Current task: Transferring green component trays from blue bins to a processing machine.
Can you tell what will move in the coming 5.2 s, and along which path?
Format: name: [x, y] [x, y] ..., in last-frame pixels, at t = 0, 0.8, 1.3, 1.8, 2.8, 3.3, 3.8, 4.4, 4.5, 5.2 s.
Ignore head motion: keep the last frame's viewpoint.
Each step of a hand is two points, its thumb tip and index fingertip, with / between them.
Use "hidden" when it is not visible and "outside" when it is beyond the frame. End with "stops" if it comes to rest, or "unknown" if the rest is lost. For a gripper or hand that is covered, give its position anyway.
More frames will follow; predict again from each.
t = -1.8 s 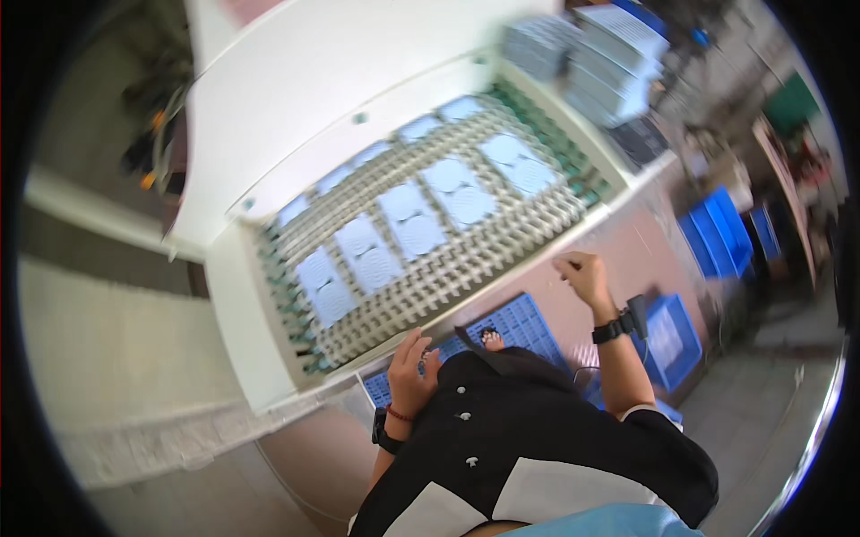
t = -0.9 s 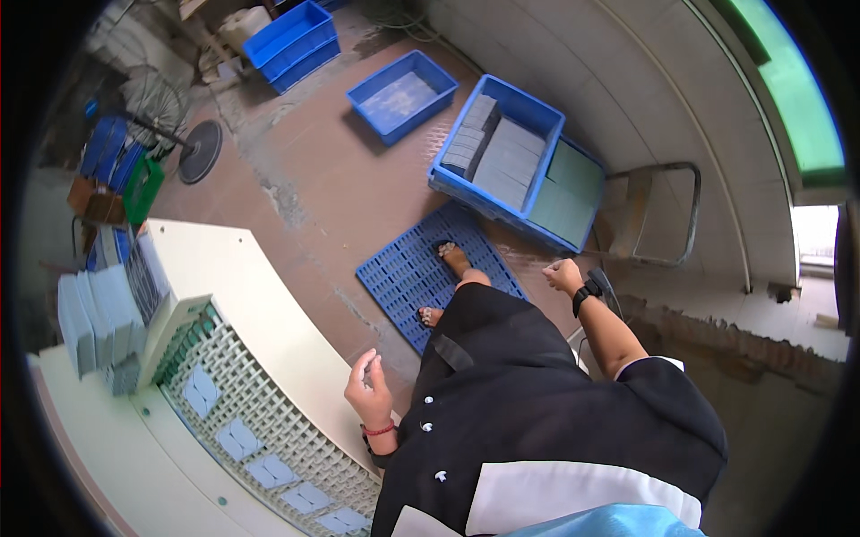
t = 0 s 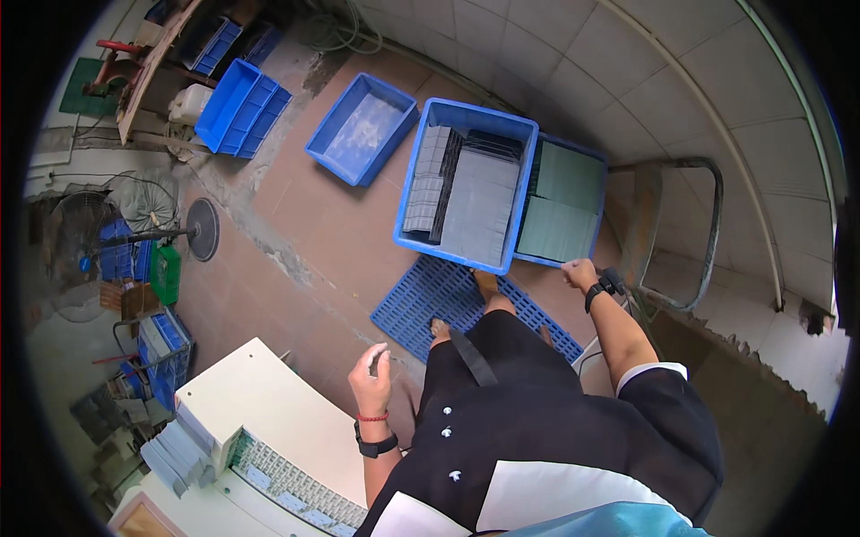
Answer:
stack of green slotted trays: hidden hidden hidden hidden hidden [531, 211] [526, 210] [527, 217] [529, 219] [551, 235]
left hand: [382, 358]/[381, 349] [383, 304]/[384, 299] [401, 313]/[403, 311] [402, 327]/[402, 326] [398, 303]/[399, 304] [397, 311]/[398, 312] [396, 316]/[396, 318] [398, 319]/[399, 321] [399, 319]/[400, 321] [410, 296]/[410, 295]
right hand: [563, 268]/[564, 276] [533, 270]/[534, 276] [548, 240]/[551, 242] [538, 229]/[554, 220] [521, 213]/[538, 203] [521, 224]/[544, 211] [516, 222]/[538, 213] [514, 236]/[537, 231] [514, 236]/[537, 233] [552, 250]/[572, 244]

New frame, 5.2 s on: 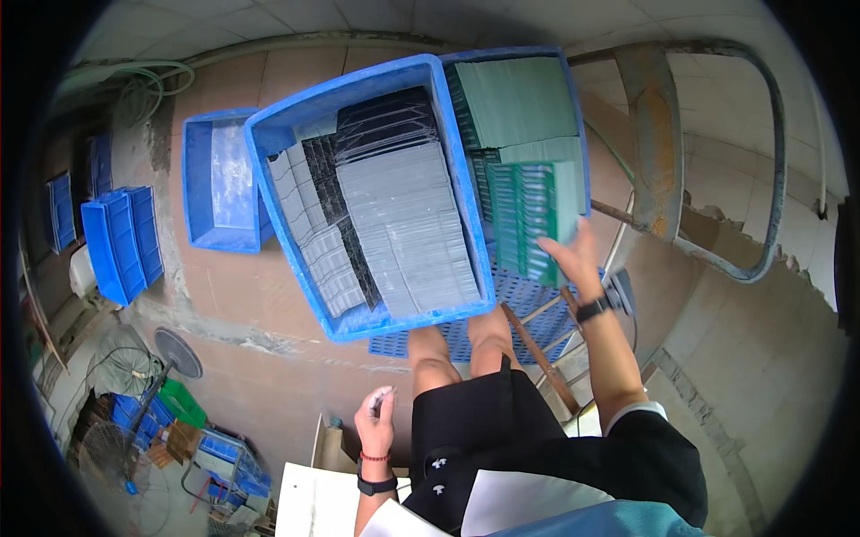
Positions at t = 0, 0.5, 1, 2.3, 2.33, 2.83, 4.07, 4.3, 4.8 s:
stack of green slotted trays: [532, 219] [470, 353] [393, 365] [384, 391] [383, 392] [375, 400] outside outside outside
stack of green slotted trays: hidden [509, 184] [509, 184] [503, 171] [505, 172] [526, 212] outside outside outside
left hand: [389, 401]/[389, 394] [431, 379]/[437, 336] [372, 406]/[366, 372] [362, 428]/[358, 396] [362, 430]/[357, 397] [357, 442]/[349, 404] outside outside outside
right hand: [544, 245]/[566, 217] [510, 394]/[514, 345] [503, 198]/[535, 181] [495, 204]/[521, 188] [497, 204]/[524, 188] [546, 227]/[555, 206] outside outside outside

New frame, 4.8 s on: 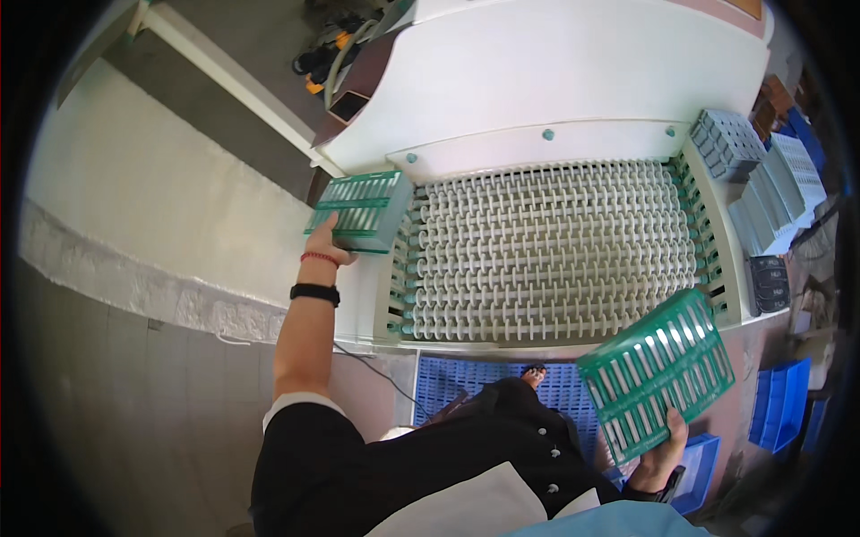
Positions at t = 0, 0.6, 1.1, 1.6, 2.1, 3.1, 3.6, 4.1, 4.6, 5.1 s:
stack of green slotted trays: [657, 375] [462, 256] [340, 210] [345, 210] [345, 197] hidden hidden hidden hidden hidden
left hand: [327, 217]/[340, 215] [436, 341]/[425, 303] [368, 254]/[383, 247] [349, 239]/[367, 235] [349, 212]/[366, 207] [672, 382]/[675, 386] [679, 450]/[671, 453] [625, 514]/[620, 509] [625, 486]/[618, 483] [613, 492]/[609, 487]
right hand: [679, 417]/[672, 385] [501, 267]/[489, 237] [340, 184]/[346, 191] [430, 174]/[428, 174] [526, 208]/[520, 208] [658, 449]/[659, 443] [532, 532]/[528, 529] [510, 533]/[501, 531] [513, 517]/[495, 522] [513, 518]/[496, 526]

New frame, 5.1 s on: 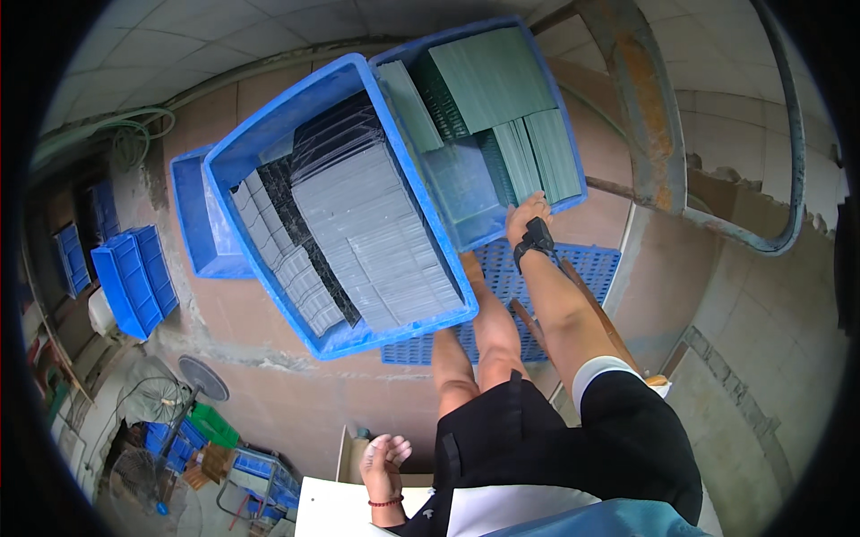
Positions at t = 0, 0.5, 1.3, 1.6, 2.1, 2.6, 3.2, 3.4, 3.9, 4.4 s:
stack of green trays: [515, 161] [505, 164] [507, 154] [507, 164] [561, 298] [415, 401] [410, 414] stops
left hand: [379, 446]/[388, 443] [386, 448]/[396, 445] [389, 448]/[397, 444] [386, 453]/[394, 448] [407, 413]/[402, 390] [388, 436]/[384, 391] unknown
right hand: [515, 210]/[545, 195] [511, 212]/[532, 204] [505, 190]/[532, 177] [514, 194]/[535, 182] [592, 341]/[594, 303] [491, 389]/[478, 371] [517, 195]/[549, 173] [519, 203]/[544, 179] [533, 188]/[554, 172] [530, 184]/[549, 176]

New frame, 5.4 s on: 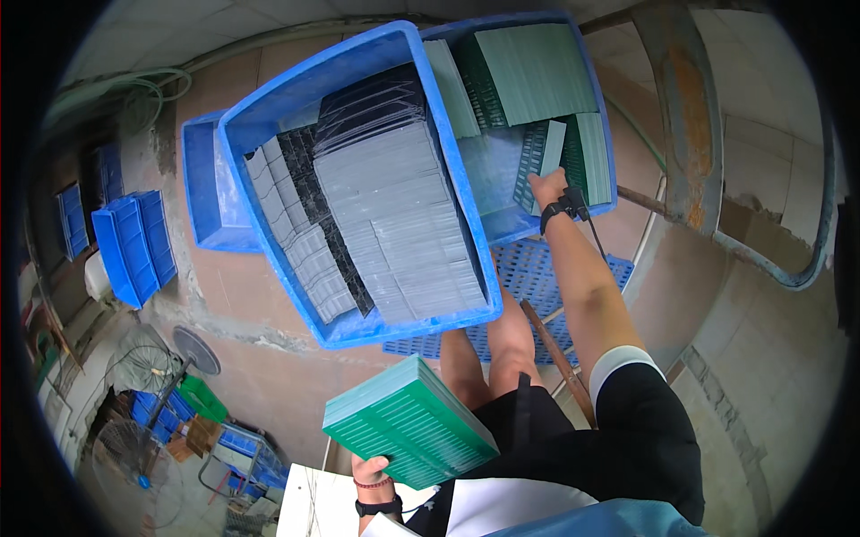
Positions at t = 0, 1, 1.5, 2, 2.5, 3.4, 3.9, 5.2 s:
stack of green trays: [410, 423] outside outside outside outside outside outside hidden
stack of green slotted trays: [543, 161] [459, 536] outside outside outside outside outside hidden
left hand: [385, 464]/[377, 425] outside outside outside outside outside outside [360, 511]/[362, 498]
right hand: [531, 181]/[555, 179] [542, 455]/[517, 412] outside outside outside outside outside [645, 234]/[643, 243]

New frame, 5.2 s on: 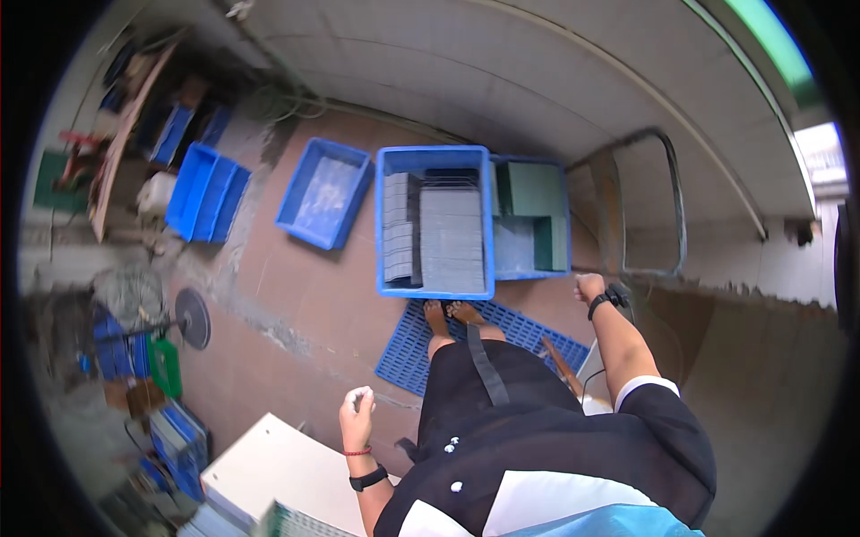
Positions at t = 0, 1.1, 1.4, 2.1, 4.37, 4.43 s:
stack of green trays: [551, 243] [551, 243] [551, 243] [550, 243] outside outside
left hand: [368, 396]/[370, 394] [382, 370]/[381, 376] [384, 369]/[383, 374] [385, 366]/[385, 374] outside outside
right hand: [577, 278]/[576, 284] [549, 269]/[572, 267] [547, 268]/[569, 266] [540, 268]/[560, 267] outside [316, 535]/[319, 521]

